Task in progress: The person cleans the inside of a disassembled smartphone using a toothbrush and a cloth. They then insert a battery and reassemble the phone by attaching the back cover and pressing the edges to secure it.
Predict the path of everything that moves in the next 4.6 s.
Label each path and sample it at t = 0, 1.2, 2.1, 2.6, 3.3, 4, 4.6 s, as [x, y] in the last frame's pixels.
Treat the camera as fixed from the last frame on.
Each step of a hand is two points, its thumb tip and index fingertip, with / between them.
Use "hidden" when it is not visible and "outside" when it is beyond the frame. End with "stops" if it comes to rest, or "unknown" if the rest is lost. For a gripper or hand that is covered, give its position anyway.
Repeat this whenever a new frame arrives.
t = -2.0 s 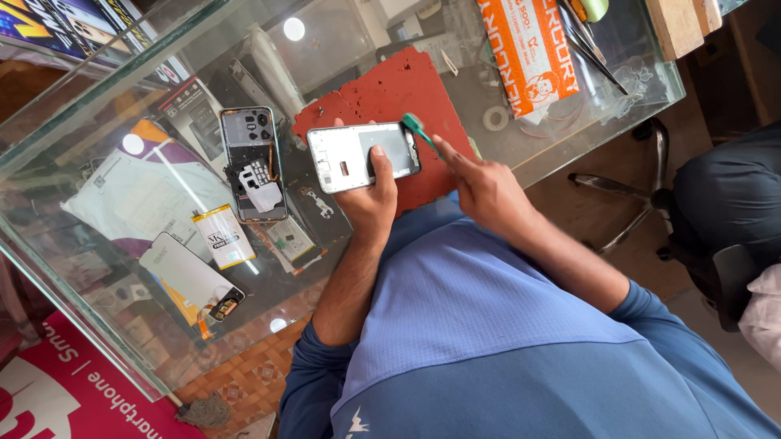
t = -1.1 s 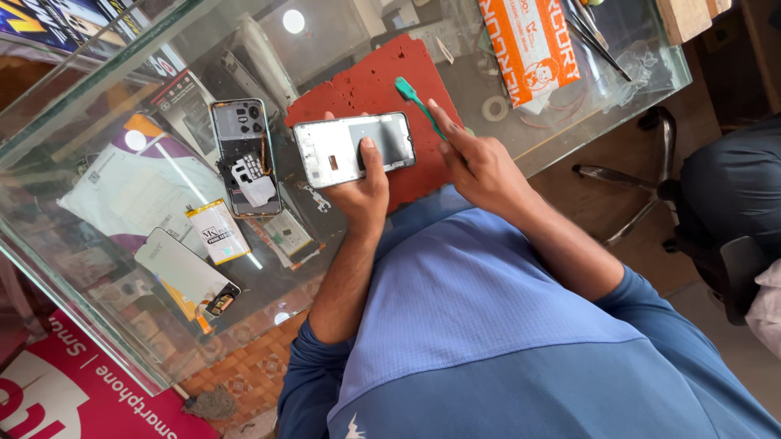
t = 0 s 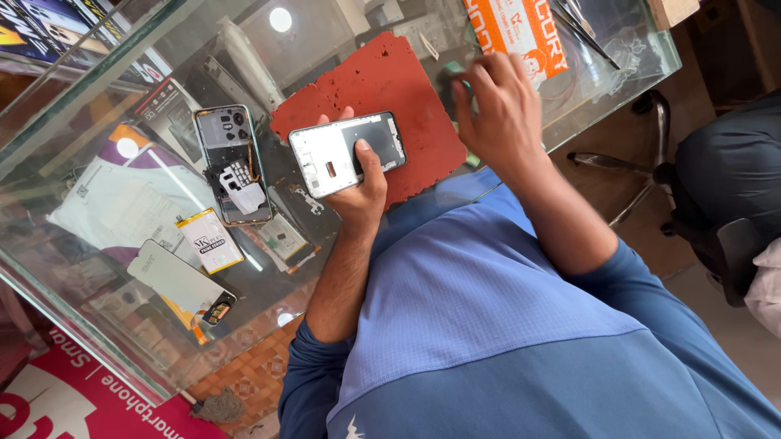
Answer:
green toothbrush: [494, 88] [498, 92] [498, 92] [498, 92] [498, 92] [497, 86] [438, 138]
left hand: [362, 144]/[322, 118] [370, 141]/[333, 112] [371, 141]/[336, 110] [371, 141]/[335, 110] [372, 143]/[336, 113] [374, 142]/[320, 103] [372, 144]/[341, 126]
right hand: [458, 82]/[461, 75] [416, 95]/[414, 72] [410, 121]/[416, 118] [407, 126]/[413, 124] [408, 126]/[414, 124] [494, 98]/[498, 78] [450, 161]/[418, 122]

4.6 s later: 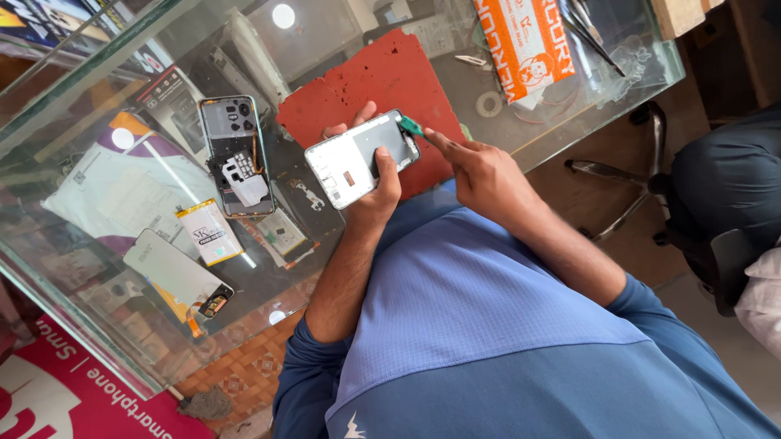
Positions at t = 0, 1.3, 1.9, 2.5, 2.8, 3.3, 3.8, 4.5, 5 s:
smartphone chassis: [361, 159] [363, 162] [368, 164] [437, 161] [387, 160] [386, 159] [382, 157] [386, 159] [386, 162]
green toothbrush: [449, 144] [454, 164] [470, 191] [461, 59] [411, 87] [414, 120] [399, 144] [414, 124] [418, 125]
left hand: [382, 148]/[352, 129] [374, 145]/[339, 130] [375, 145]/[346, 134] [345, 151]/[344, 119] [376, 121]/[365, 110] [370, 121]/[357, 110] [371, 123]/[358, 111] [371, 121]/[357, 106] [370, 121]/[355, 106]
right hand: [458, 167]/[429, 128] [460, 187]/[432, 138] [476, 206]/[438, 165] [448, 101]/[443, 95] [417, 112]/[413, 68] [421, 144]/[397, 97] [415, 159]/[376, 126] [414, 141]/[391, 102] [418, 141]/[395, 101]

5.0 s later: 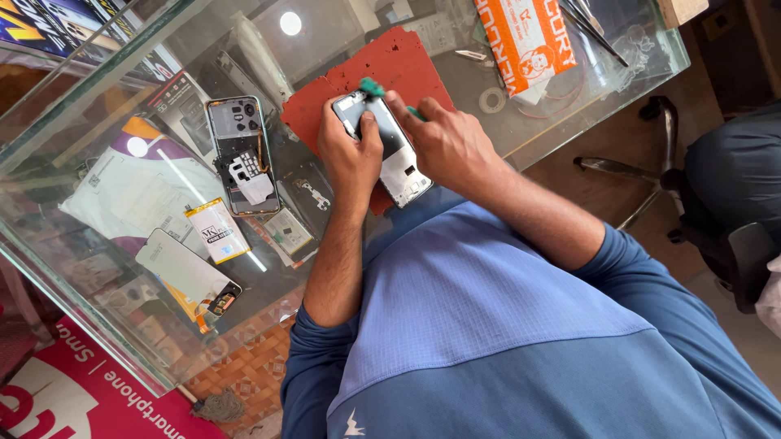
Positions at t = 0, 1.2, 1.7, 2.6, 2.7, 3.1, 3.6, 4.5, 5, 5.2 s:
smartphone chassis: [381, 148] [350, 120] [375, 141] [346, 161] [346, 161] [346, 161] [346, 161] [346, 161] [373, 154] [337, 146]
green toothbrush: [414, 112] [458, 141] [524, 21] stops
orange and white Mercury package: [525, 27] [525, 27] [517, 1] [340, 161] [287, 163] [225, 180] [298, 187] [315, 207] stops
replacement screen with green backing: hidden hidden hidden hidden hidden [381, 153] [442, 132] [470, 93] [452, 78] [491, 45]
left hand: [367, 113]/[351, 98] [325, 108]/[303, 95] [370, 100]/[325, 74] [313, 130]/[348, 77] [283, 152]/[285, 87] [226, 230]/[201, 111] [317, 164]/[295, 146] [351, 139]/[325, 122] [392, 120]/[379, 94] [359, 130]/[336, 85]
right hand: [415, 131]/[390, 91] [470, 176]/[441, 134] [497, 40]/[555, 7] [394, 151]/[383, 122] [421, 120]/[395, 76] [429, 126]/[412, 111] [477, 148]/[481, 139] [495, 107]/[434, 75] [486, 76]/[422, 63] [514, 52]/[467, 17]

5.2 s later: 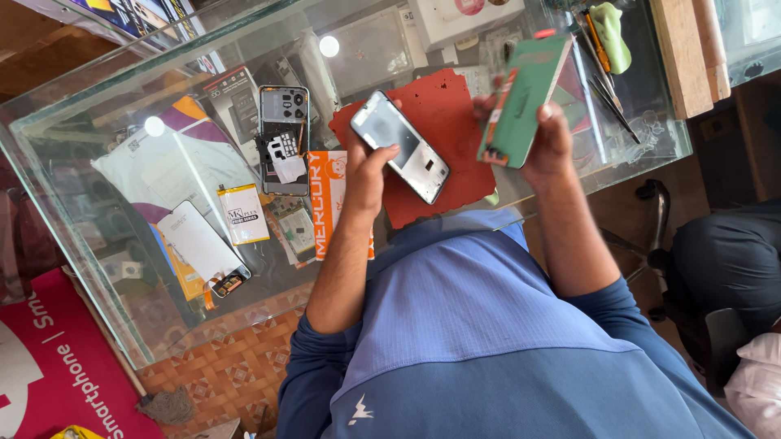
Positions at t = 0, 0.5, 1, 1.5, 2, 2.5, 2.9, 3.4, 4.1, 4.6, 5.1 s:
smartphone chassis: [400, 146] [410, 154] [410, 165] [408, 168] [410, 169] [403, 183] [383, 196] [381, 203] [364, 200] [363, 201] [373, 187]
replacement screen with green backing: [525, 100] [509, 137] [500, 144] [508, 145] [500, 147] [442, 162] [430, 175] [424, 175] [397, 175] [394, 174] [398, 158]
left hand: [393, 149]/[381, 106] [405, 179]/[372, 102] [410, 188]/[380, 104] [408, 186]/[378, 105] [411, 190]/[379, 106] [420, 209]/[390, 116] [427, 219]/[399, 121] [420, 213]/[397, 119] [347, 162]/[376, 116] [342, 155]/[377, 117] [351, 141]/[373, 124]
right hand: [545, 109]/[508, 74] [503, 180]/[512, 101] [501, 198]/[503, 112] [508, 203]/[509, 112] [502, 201]/[503, 112] [447, 210]/[444, 124] [442, 225]/[429, 160] [438, 237]/[424, 164] [446, 210]/[454, 201] [449, 209]/[463, 200] [457, 186]/[458, 180]

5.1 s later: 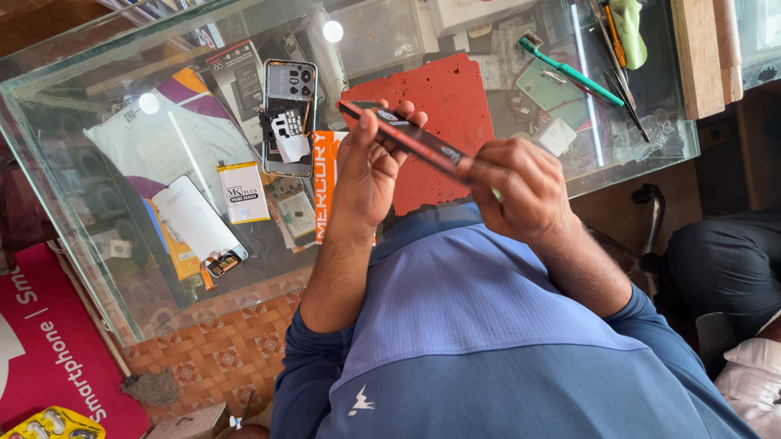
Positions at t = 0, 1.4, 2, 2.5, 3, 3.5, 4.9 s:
smartphone chassis: [410, 146] [459, 161] [482, 205] [483, 216] [460, 174] [447, 175] [222, 187]
replacement screen with green backing: [410, 139] [459, 145] [484, 198] [484, 210] hidden hidden [222, 185]
left hand: [364, 119]/[385, 105] [449, 186]/[451, 155] [458, 213]/[465, 189] [455, 221]/[466, 198] [442, 195]/[442, 166] [439, 191]/[435, 162] [268, 203]/[191, 186]
right hand: [469, 172]/[473, 164] [447, 169]/[469, 154] [469, 216]/[490, 181] [461, 226]/[493, 192] [444, 188]/[472, 155] [441, 187]/[460, 152] [398, 187]/[391, 145]

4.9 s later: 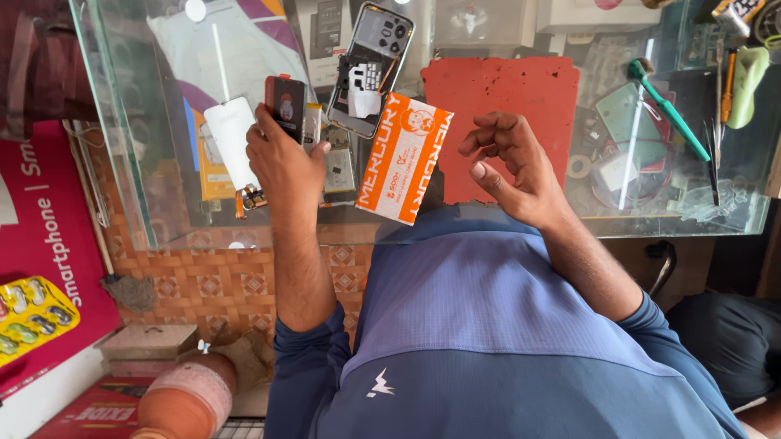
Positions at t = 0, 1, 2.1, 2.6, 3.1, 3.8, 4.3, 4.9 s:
smartphone chassis: [286, 115] [456, 129] [484, 143] [516, 175] [525, 176] [530, 178] [534, 192] [540, 212]
replacement screen with green backing: [286, 112] hidden hidden hidden hidden hidden hidden [544, 205]
white battery with yellow edges: [312, 126] [524, 139] [507, 164] [532, 196] [539, 196] [544, 194] [557, 201] hidden
left hand: [324, 145]/[257, 103] [426, 136]/[450, 73] [501, 152]/[527, 111] [523, 191]/[539, 164] [527, 199]/[539, 176] [532, 203]/[544, 181] [531, 215]/[543, 184] [530, 223]/[556, 185]
right hand: [474, 167]/[479, 122] [490, 193]/[526, 144] [491, 208]/[504, 181] [554, 166]/[565, 154] [557, 170]/[566, 162] [559, 178]/[569, 167] [567, 196]/[580, 173] [562, 207]/[578, 188]

